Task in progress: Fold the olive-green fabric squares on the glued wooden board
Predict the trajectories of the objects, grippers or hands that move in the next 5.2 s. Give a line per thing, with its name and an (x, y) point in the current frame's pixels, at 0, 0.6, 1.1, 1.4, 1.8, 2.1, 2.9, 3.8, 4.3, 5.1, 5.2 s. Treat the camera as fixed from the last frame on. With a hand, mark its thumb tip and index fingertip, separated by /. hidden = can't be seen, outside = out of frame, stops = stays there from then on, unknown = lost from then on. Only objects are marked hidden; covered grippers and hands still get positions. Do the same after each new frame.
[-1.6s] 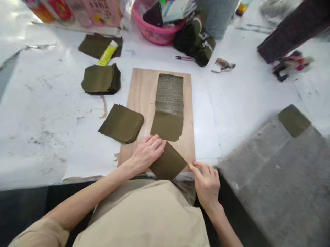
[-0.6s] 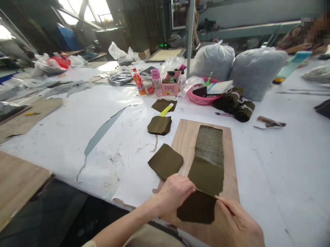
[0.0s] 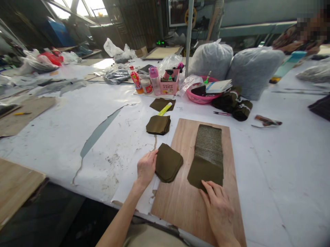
olive-green fabric square: (205, 174) (206, 173) (209, 172) (226, 172) (241, 202) (206, 212) (201, 221) (200, 223) stops
left hand: (155, 156)/(158, 152) (160, 159)/(162, 155) (200, 178)/(198, 177) (197, 179)/(198, 173) (197, 178)/(199, 172) (200, 194)/(198, 195) (194, 212)/(198, 208) (201, 202)/(203, 198) (201, 201)/(205, 196) (198, 202)/(204, 195) (198, 202)/(204, 195)
right hand: (203, 191)/(203, 183) (209, 187)/(205, 187) (213, 185)/(209, 186) (239, 186)/(235, 186) (248, 223)/(244, 222) (203, 231)/(199, 233) (210, 204)/(212, 206) (213, 209)/(208, 202) stops

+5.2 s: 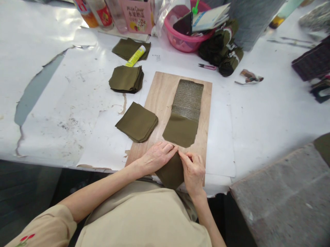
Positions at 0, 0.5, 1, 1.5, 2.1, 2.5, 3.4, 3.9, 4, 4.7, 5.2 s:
left hand: (171, 154)/(177, 148) (169, 153)/(177, 147) (167, 152)/(175, 145) (171, 156)/(178, 152) (172, 156)/(180, 153) (175, 158)/(183, 155) (178, 160)/(186, 159) (180, 163)/(188, 161) (180, 162)/(188, 162) (180, 164)/(189, 164) (180, 166)/(191, 166)
right hand: (183, 158)/(179, 152) (184, 157)/(179, 151) (184, 159)/(179, 151) (184, 159)/(180, 152) (189, 163)/(184, 156) (190, 166)/(186, 159) (194, 171)/(189, 162) (196, 173)/(191, 164) (196, 173)/(191, 166) (196, 175)/(191, 166) (202, 178)/(195, 169)

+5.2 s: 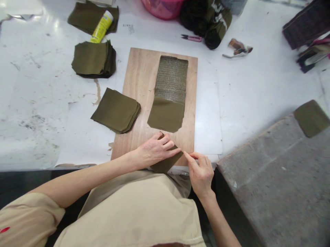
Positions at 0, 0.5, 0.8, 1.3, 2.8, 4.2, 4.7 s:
left hand: (169, 150)/(180, 149) (164, 146)/(171, 142) (162, 146)/(167, 143) (162, 147)/(167, 143) (177, 154)/(177, 152) (178, 155)/(177, 153) (170, 149)/(175, 147)
right hand: (191, 159)/(184, 152) (189, 159)/(184, 152) (181, 154)/(184, 148) (176, 151)/(178, 152) (177, 156)/(175, 155) (179, 156)/(180, 161) (187, 157)/(187, 158)

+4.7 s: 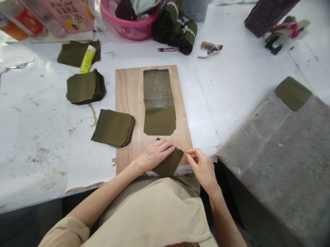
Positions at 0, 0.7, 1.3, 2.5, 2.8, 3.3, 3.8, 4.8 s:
right hand: (187, 155)/(187, 156) (182, 151)/(181, 152) (186, 147)/(187, 150) (184, 153)/(181, 150) (184, 151)/(183, 152) (182, 152)/(181, 149) (180, 149)/(181, 151) (183, 153)/(178, 150)

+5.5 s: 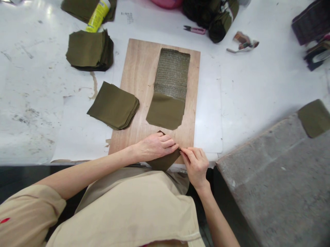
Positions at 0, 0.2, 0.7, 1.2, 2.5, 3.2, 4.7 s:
olive-green fabric square: (162, 153) (163, 153) (163, 152) (163, 153) (163, 152) (160, 152) (122, 109)
left hand: (170, 149)/(178, 146) (170, 149)/(177, 147) (171, 150)/(178, 148) (171, 152)/(180, 150) (162, 150)/(165, 148) (161, 134)/(160, 138) (100, 94)/(104, 91)
right hand: (184, 153)/(181, 150) (184, 154)/(181, 150) (186, 156)/(181, 150) (190, 159)/(183, 151) (174, 144)/(176, 142) (172, 141)/(172, 143) (166, 126)/(164, 121)

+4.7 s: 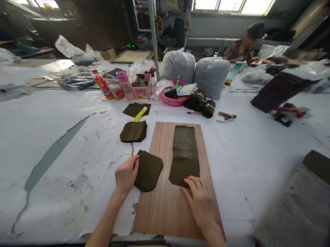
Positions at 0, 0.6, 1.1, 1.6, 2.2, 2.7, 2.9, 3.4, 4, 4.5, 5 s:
olive-green fabric square: (185, 172) (187, 168) (189, 168) (228, 190) (186, 215) (183, 219) stops
left hand: (137, 160)/(138, 157) (150, 168)/(152, 166) (180, 174)/(183, 168) (181, 174)/(182, 171) (180, 220)/(182, 206) (179, 214)/(182, 206) (181, 200)/(183, 198) (183, 200)/(187, 192) stops
right hand: (186, 186)/(184, 181) (189, 181)/(187, 182) (197, 178)/(197, 180) (223, 207)/(223, 208) (181, 230)/(179, 230) (191, 199)/(193, 201) (192, 199)/(193, 201) (192, 201)/(192, 201) (193, 202)/(192, 200) (194, 204)/(189, 198) (194, 203)/(188, 197)

